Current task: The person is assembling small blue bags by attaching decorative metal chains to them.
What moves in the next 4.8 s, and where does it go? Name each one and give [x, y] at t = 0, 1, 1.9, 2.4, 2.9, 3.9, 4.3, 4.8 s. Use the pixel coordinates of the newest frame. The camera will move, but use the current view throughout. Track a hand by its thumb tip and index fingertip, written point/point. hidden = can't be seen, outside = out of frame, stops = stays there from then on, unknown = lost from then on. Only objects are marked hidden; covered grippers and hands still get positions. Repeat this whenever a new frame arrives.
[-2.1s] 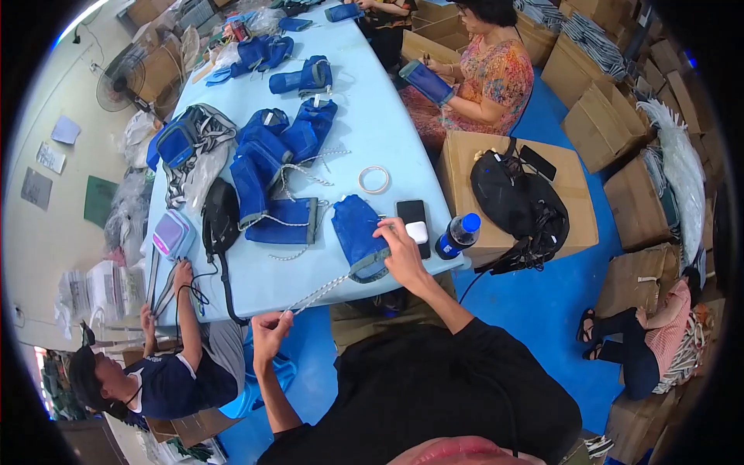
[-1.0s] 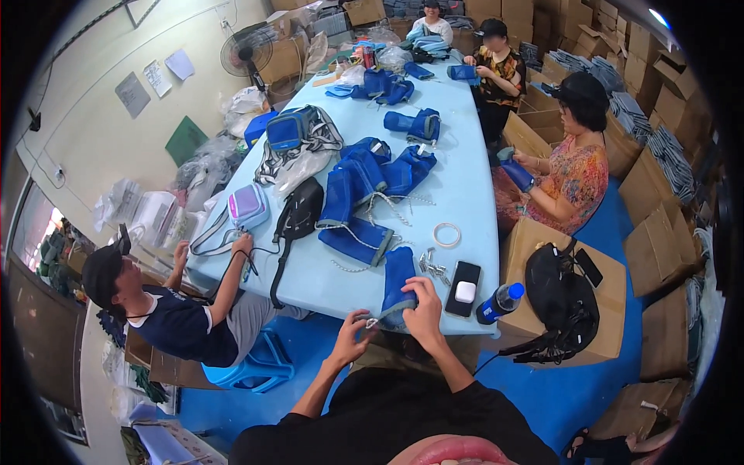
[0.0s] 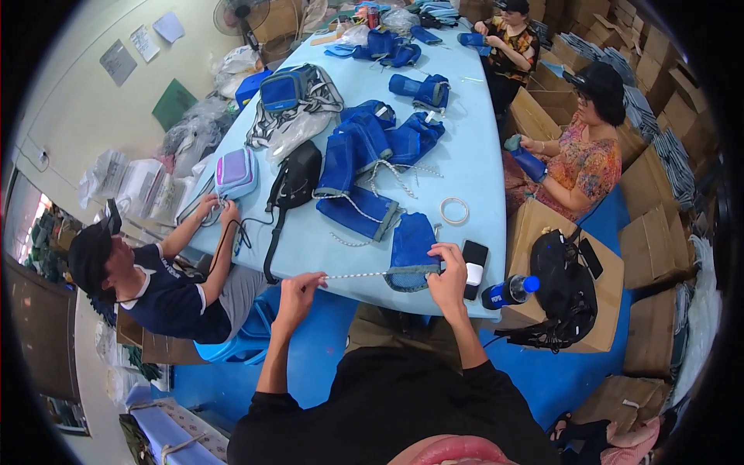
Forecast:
blue mesh drawstring bag: [413, 251] [420, 245] [384, 269] [380, 263] [383, 260] [399, 259] [397, 256] [396, 252]
small silver cord lock: hidden hidden hidden hidden [426, 271] [440, 297] stops
left hand: [320, 281]/[324, 277] [328, 246]/[329, 241] [312, 243]/[327, 246] [359, 266]/[365, 267] [384, 282]/[387, 278] [422, 301]/[420, 294] stops
right hand: [436, 272]/[432, 255] [452, 265]/[448, 251] [383, 316]/[393, 302] [429, 278]/[421, 265] [425, 277]/[424, 271] [436, 303]/[442, 285] [433, 301]/[444, 296] [434, 300]/[453, 310]

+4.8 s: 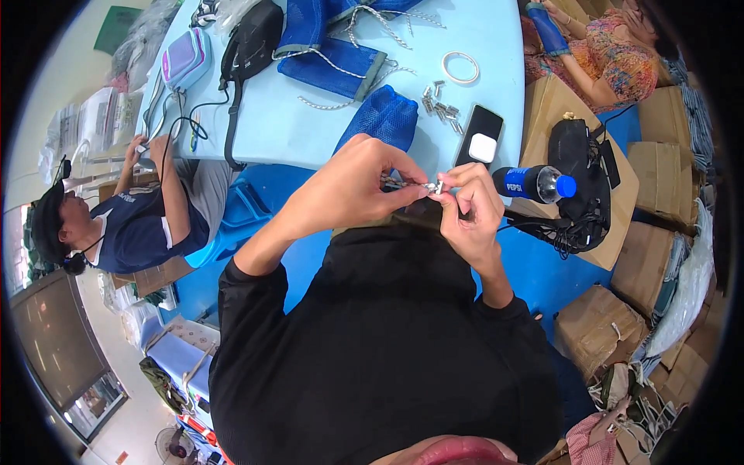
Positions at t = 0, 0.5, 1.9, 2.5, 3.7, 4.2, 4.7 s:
blue mesh drawstring bag: [384, 121] [382, 126] [386, 128] [384, 135] [420, 138] [407, 139] [406, 137]
small silver cord lock: [438, 186] [438, 189] [446, 188] [430, 202] [422, 191] [417, 206] [413, 200]
left hand: [420, 193]/[421, 182] [416, 197]/[414, 187] [427, 187]/[421, 179] [425, 224]/[436, 187] [428, 197]/[435, 183] [417, 202]/[427, 195] [416, 201]/[427, 188]
right hand: [437, 186]/[463, 204] [434, 188]/[458, 208] [441, 187]/[470, 219] [424, 208]/[447, 202] [427, 197]/[430, 178] [420, 209]/[423, 190] [419, 203]/[419, 185]

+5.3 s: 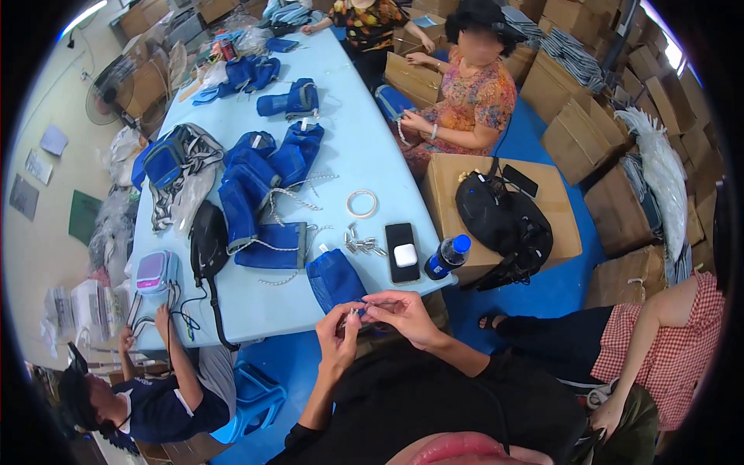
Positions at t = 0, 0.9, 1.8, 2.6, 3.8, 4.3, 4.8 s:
blue mesh drawstring bag: [336, 281] [332, 286] [324, 270] [320, 274] [317, 283] [317, 282] [312, 288]
small silver cord lock: [362, 310] [371, 308] [389, 287] [381, 291] [383, 301] [383, 303] [381, 314]
left hand: [356, 313]/[359, 307] [361, 313]/[362, 314] [373, 296]/[372, 289] [368, 301]/[365, 293] [370, 311]/[365, 304] [368, 316]/[367, 305] [361, 328]/[363, 314]
right hand: [370, 314]/[361, 296] [375, 312]/[367, 296] [390, 285]/[379, 275] [383, 290]/[371, 276] [380, 303]/[374, 292] [380, 306]/[374, 293] [377, 320]/[370, 306]

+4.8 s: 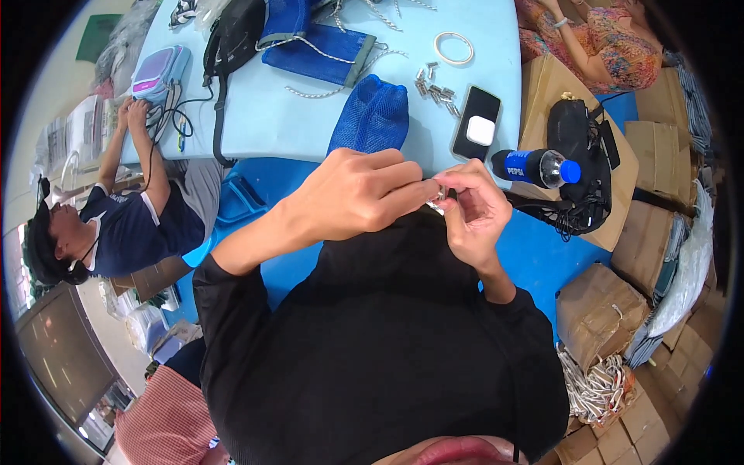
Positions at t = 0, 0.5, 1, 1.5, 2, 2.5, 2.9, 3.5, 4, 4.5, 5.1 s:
blue mesh drawstring bag: [371, 119] [363, 139] [365, 140] [368, 140] [368, 143] [366, 139] [370, 138] [367, 138] [370, 142] [370, 143] [369, 148]
small silver cord lock: [443, 193] [457, 208] [468, 226] [469, 232] [468, 229] [468, 220] [467, 213] [460, 209] [459, 214] [473, 219] [463, 222]
left hand: [412, 199]/[427, 185] [407, 214]/[421, 193] [414, 226]/[426, 204] [417, 227]/[428, 206] [414, 227]/[427, 209] [415, 226]/[426, 205] [423, 220]/[432, 198] [423, 218]/[433, 200] [425, 217]/[435, 202] [423, 222]/[428, 208] [410, 229]/[436, 209]
right hand: [432, 195]/[437, 177] [441, 213]/[453, 195] [458, 230]/[490, 217] [454, 238]/[494, 230] [451, 243]/[491, 232] [452, 239]/[489, 225] [453, 231]/[488, 220] [445, 225]/[478, 219] [442, 215]/[475, 225] [465, 225]/[496, 230] [447, 216]/[494, 238]

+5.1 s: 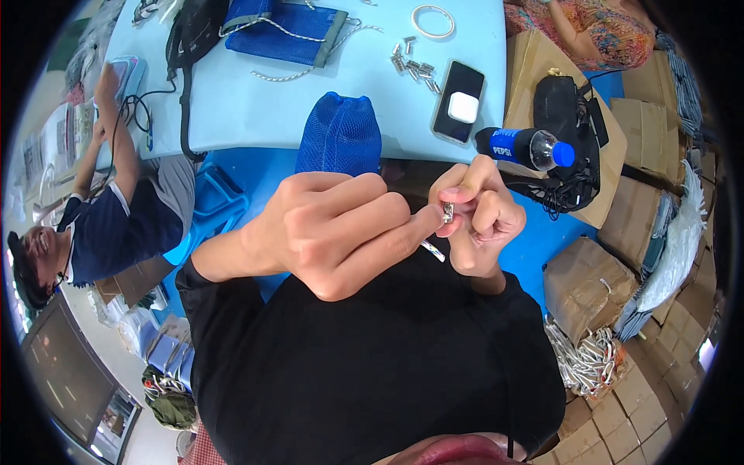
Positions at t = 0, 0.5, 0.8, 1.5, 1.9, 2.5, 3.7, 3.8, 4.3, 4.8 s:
blue mesh drawstring bag: [339, 137] [338, 128] [345, 126] [345, 130] [343, 132] [342, 121] [346, 127] [345, 126] [349, 120] [360, 113]
small silver cord lock: [449, 213] [433, 201] [430, 203] [431, 201] [437, 198] [436, 187] [468, 167] [467, 168] [456, 172] [456, 162]
left hand: [390, 225]/[419, 205] [371, 214]/[410, 194] [383, 213]/[415, 195] [393, 208]/[408, 196] [401, 217]/[415, 196] [388, 199]/[398, 185] [386, 185]/[390, 174] [385, 184]/[390, 174] [408, 186]/[414, 174] [417, 176]/[420, 169]
right hand: [431, 207]/[484, 230] [421, 197]/[465, 233] [431, 193]/[465, 233] [423, 193]/[466, 231] [431, 192]/[471, 232] [428, 178]/[470, 218] [457, 185]/[490, 202] [454, 186]/[489, 203] [446, 194]/[482, 205] [447, 181]/[481, 194]

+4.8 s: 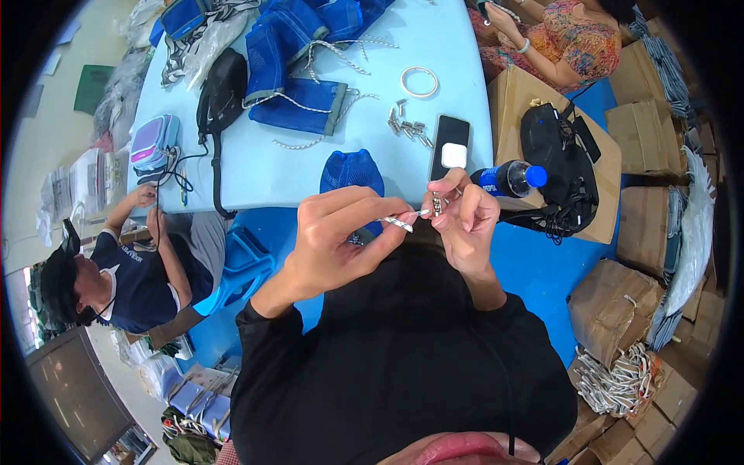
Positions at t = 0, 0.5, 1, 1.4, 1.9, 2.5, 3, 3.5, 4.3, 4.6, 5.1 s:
blue mesh drawstring bag: [352, 176] [350, 187] [348, 189] [344, 178] [346, 183] [346, 178] [347, 180] [347, 180] [341, 174] [349, 229] [369, 140]
small silver cord lock: [437, 205] [426, 193] [413, 190] [422, 183] [424, 203] [428, 206] [432, 208] [433, 213] [436, 200] [412, 172] [400, 166]
left hand: [400, 219]/[401, 213] [388, 208]/[388, 201] [371, 201]/[371, 197] [371, 200]/[371, 195] [393, 209]/[395, 200] [400, 213]/[401, 204] [401, 216]/[402, 208] [405, 222]/[408, 212] [401, 225]/[406, 205] [406, 194]/[410, 158] [405, 182]/[409, 157]
right hand: [430, 221]/[464, 228] [420, 207]/[452, 218] [410, 204]/[441, 201] [416, 198]/[444, 193] [418, 209]/[436, 207] [418, 212]/[441, 196] [423, 208]/[432, 187] [427, 209]/[428, 198] [424, 211]/[457, 193] [416, 185]/[426, 166] [406, 164]/[406, 147]

